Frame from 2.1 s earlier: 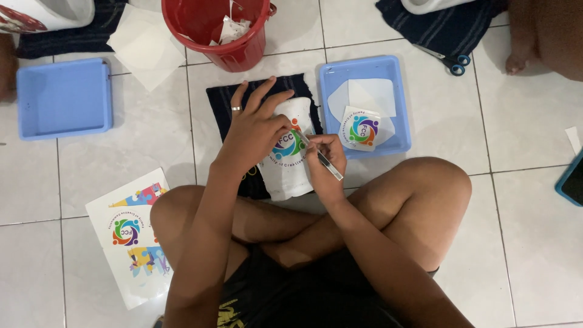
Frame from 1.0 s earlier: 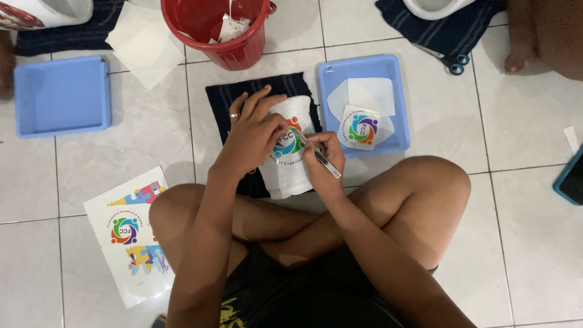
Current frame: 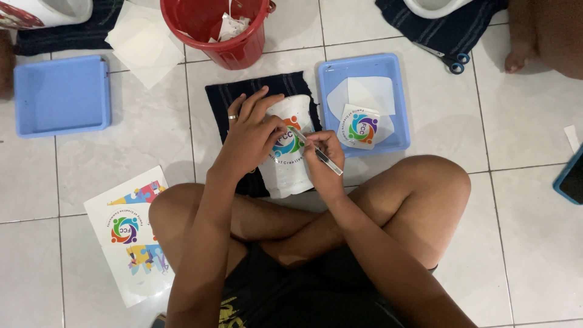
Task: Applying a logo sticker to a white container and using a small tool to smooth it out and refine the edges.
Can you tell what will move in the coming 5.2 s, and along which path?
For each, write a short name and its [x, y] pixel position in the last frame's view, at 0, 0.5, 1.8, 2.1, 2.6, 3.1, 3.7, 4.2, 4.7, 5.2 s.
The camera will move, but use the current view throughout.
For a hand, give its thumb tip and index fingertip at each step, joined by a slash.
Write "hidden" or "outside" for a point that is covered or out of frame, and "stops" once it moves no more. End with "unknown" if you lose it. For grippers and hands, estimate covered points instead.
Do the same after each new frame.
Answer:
white container with FCC logo: [288, 148] [288, 147] [272, 151] stops
silver craft knife: [320, 153] [319, 152] [334, 136] [336, 133] [340, 131] [364, 133] [320, 147] [303, 139] [324, 140] [330, 141]
black smartphone with gold edge: [159, 322] [159, 322] [159, 322] [159, 322] [159, 322] [159, 322] [191, 316] [186, 292] [183, 303] [191, 304]
left hand: [284, 130]/[281, 132] [284, 130]/[280, 132] [204, 17]/[202, 8] [197, 3]/outside [115, 135]/[126, 140] [184, 240]/[161, 241] [191, 295]/[167, 299] [152, 324]/[158, 312] [152, 323]/[162, 314] [196, 288]/[163, 308]
right hand: [310, 143]/[310, 140] [308, 142]/[308, 139] [327, 128]/[326, 127] [330, 123]/[326, 121] [335, 122]/[335, 118] [356, 116]/[355, 117] [312, 134]/[306, 133] [295, 132]/[290, 126] [316, 131]/[311, 127] [326, 129]/[319, 129]

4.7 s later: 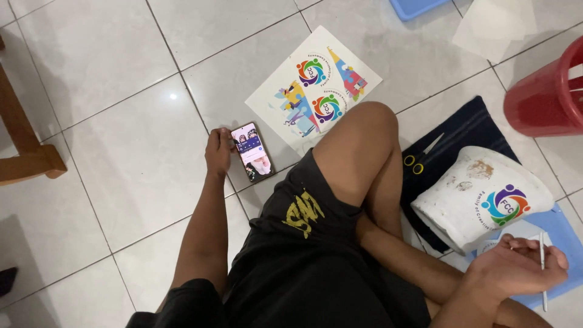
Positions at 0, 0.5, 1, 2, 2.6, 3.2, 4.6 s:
white container with FCC logo: [480, 200] [480, 200] [480, 200] [482, 213] [496, 213] [508, 211] [506, 215]
silver craft knife: [543, 269] [535, 271] [513, 278] [554, 326] [526, 253] [515, 247] [516, 246]
left hand: [223, 131]/[229, 134] [259, 154]/[227, 129] [314, 130]/[304, 100] [491, 211]/[514, 175] [488, 204]/[534, 168] [499, 205]/[544, 175] [492, 205]/[533, 177]
right hand: [557, 261]/[546, 248] [551, 264]/[544, 256] [524, 274]/[526, 265] [560, 295]/[555, 299] [515, 237]/[515, 238] [516, 236]/[502, 234] [512, 231]/[502, 231]

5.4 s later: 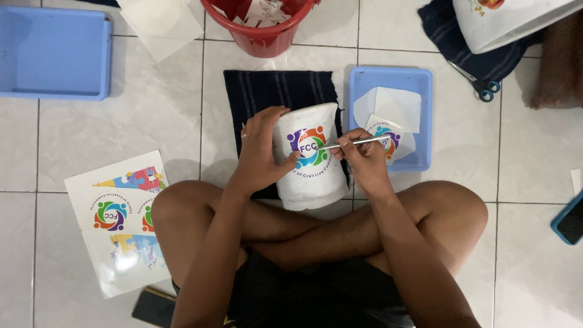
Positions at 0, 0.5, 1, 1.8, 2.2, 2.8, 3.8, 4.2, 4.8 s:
silver craft knife: [355, 142] [356, 142] [357, 142] [336, 189] [331, 188] [327, 187] [326, 186] [328, 185] [333, 185]
right hand: [343, 137]/[341, 141] [344, 136]/[341, 141] [345, 137]/[343, 141] [320, 179]/[326, 175] [314, 178]/[316, 173] [312, 179]/[313, 173] [310, 177]/[312, 177] [312, 177]/[314, 176] [315, 177]/[315, 175]

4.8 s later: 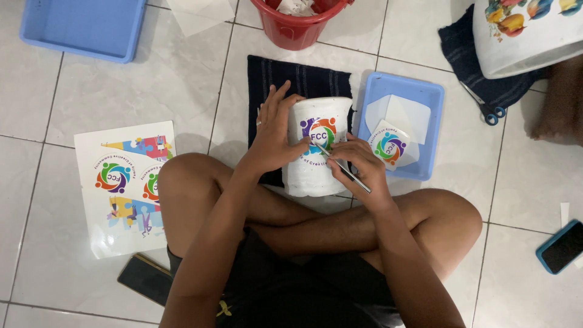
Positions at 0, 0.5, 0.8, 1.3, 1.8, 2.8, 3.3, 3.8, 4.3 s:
silver craft knife: [345, 169] [346, 169] [347, 169] [342, 171] [375, 132] [351, 140] [353, 140] [353, 138] [355, 136]
right hand: [329, 161]/[329, 158] [329, 163]/[331, 159] [329, 163]/[331, 160] [326, 162]/[327, 159] [358, 132]/[359, 128] [334, 141]/[341, 142] [334, 142]/[341, 144] [335, 139]/[342, 142] [337, 137]/[344, 139]

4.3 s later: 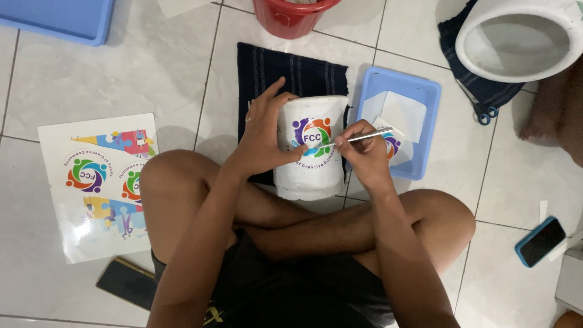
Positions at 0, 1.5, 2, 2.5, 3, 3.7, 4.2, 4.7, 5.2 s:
silver craft knife: [356, 138] [358, 122] [360, 121] [367, 125] [361, 126] [356, 128] [349, 132] [360, 129] [348, 167]
right hand: [338, 138]/[344, 141] [343, 127]/[346, 124] [345, 123]/[347, 121] [353, 123]/[359, 126] [347, 121]/[351, 127] [342, 126]/[347, 130] [334, 131]/[339, 132] [346, 123]/[350, 130] [333, 154]/[341, 151]

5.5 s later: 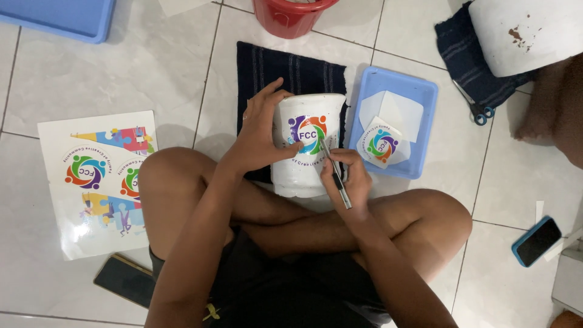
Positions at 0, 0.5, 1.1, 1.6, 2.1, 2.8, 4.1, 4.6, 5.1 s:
silver craft knife: [336, 174] [335, 172] [333, 175] [332, 174] [340, 166] [341, 169] [380, 142] [381, 127] [377, 127]
left hand: [301, 146]/[292, 96] [300, 147]/[291, 97] [301, 145]/[292, 95] [301, 144]/[291, 95] [301, 144]/[290, 94] [312, 130]/[292, 86] [300, 52]/[308, 67] outside outside
right hand: [328, 161]/[333, 160] [325, 160]/[331, 159] [323, 160]/[329, 161] [322, 160]/[326, 159] [332, 153]/[337, 151] [335, 152]/[338, 150] [377, 124]/[374, 127] [377, 114]/[374, 112] [373, 113]/[370, 111]

